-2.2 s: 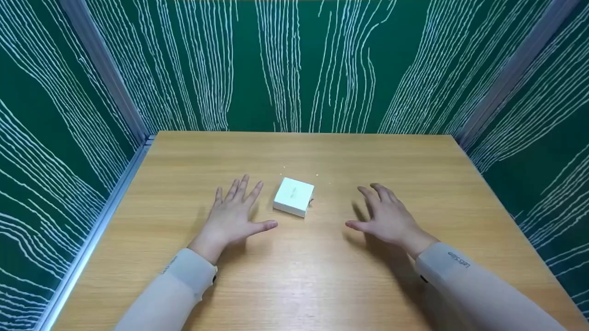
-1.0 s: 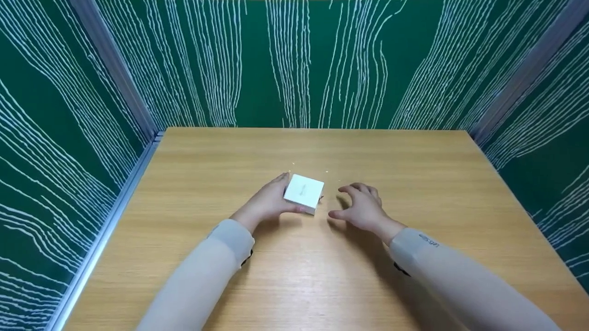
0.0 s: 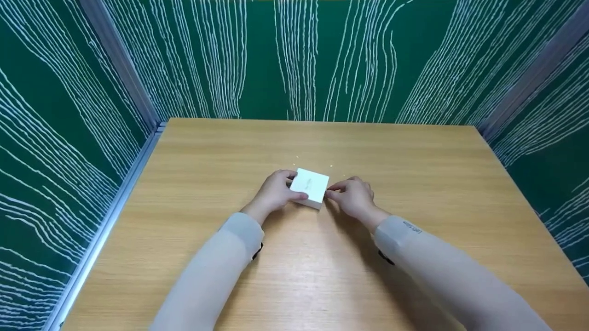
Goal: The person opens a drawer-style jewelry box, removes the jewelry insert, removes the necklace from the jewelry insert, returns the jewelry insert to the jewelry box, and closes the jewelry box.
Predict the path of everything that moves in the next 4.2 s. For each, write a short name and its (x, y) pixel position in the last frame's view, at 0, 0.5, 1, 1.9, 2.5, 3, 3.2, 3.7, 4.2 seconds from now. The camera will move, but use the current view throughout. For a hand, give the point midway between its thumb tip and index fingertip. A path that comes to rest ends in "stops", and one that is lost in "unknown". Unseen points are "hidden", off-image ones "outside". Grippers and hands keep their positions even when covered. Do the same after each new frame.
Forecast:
right hand: (339, 190) (339, 195) (343, 195) (347, 199) (352, 200) (356, 202) (358, 202) (363, 204) (365, 206)

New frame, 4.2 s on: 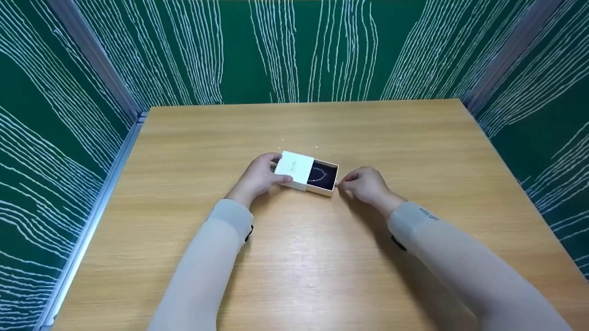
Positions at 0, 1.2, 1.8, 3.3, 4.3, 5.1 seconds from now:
right hand: (351, 184) (353, 184) (354, 185) (344, 175) stops

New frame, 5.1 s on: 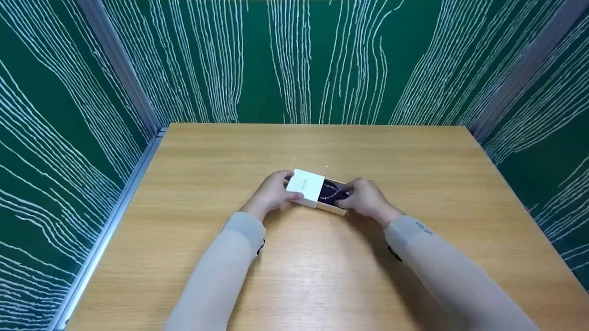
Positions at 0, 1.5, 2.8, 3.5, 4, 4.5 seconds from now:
black jewelry insert: (334, 193) (341, 193) (343, 191) (346, 185) (340, 189) (337, 183)
thin silver necklace: (331, 191) (339, 190) (341, 188) (345, 182) (337, 187) (335, 179)
left hand: (309, 181) (309, 182) (309, 182) (311, 186) (311, 182) (324, 176)
right hand: (350, 196) (362, 190) (360, 192) (365, 187) (358, 190) (355, 184)

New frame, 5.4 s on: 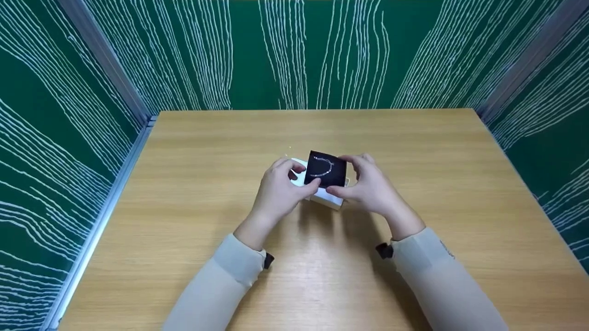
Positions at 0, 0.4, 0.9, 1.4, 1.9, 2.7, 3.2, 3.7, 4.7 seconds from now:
black jewelry insert: (326, 170) (323, 171) (324, 174) (325, 174) (326, 173) (335, 172) (337, 172) (340, 175) (343, 176)
thin silver necklace: (323, 167) (322, 168) (319, 171) (319, 171) (321, 171) (316, 172) (310, 171) (304, 168) (298, 164)
left hand: (325, 175) (323, 177) (319, 179) (318, 181) (319, 179) (309, 181) (302, 176) (294, 173) (281, 170)
right hand: (344, 172) (341, 174) (342, 175) (343, 175) (345, 174) (353, 174) (356, 173) (360, 177) (363, 178)

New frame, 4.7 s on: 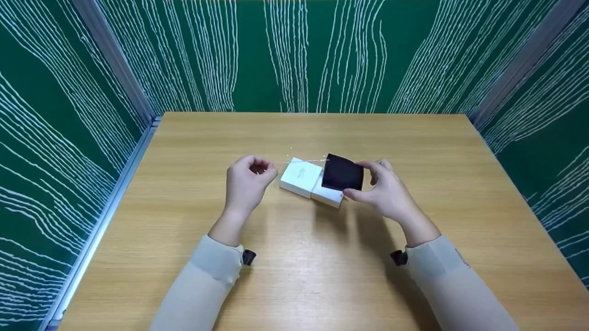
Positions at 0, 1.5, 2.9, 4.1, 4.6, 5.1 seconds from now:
thin silver necklace: (300, 161) (287, 172) (275, 182) (281, 200) stops
left hand: (284, 166) (277, 164) (278, 169) (286, 178) (293, 180) (292, 184)

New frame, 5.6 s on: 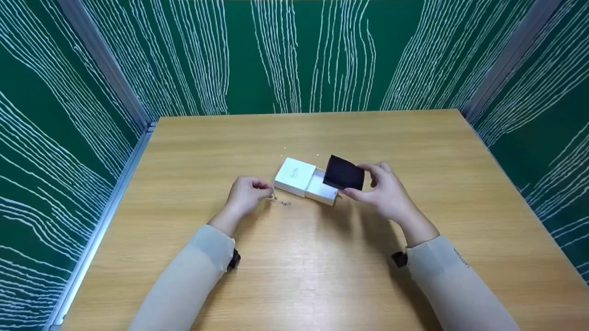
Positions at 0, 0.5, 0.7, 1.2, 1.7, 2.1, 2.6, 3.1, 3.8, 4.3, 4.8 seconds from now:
black jewelry insert: (343, 174) (343, 174) (344, 174) (343, 174) (343, 173) (343, 173) (345, 176) (344, 177) (338, 181) (335, 184) (330, 184)
left hand: (284, 189) (287, 193) (287, 195) (289, 197) (288, 189) (287, 179) (291, 176) stops
right hand: (360, 176) (360, 177) (360, 177) (361, 178) (361, 176) (360, 176) (363, 178) (362, 178) (356, 181) (352, 183) (348, 184)

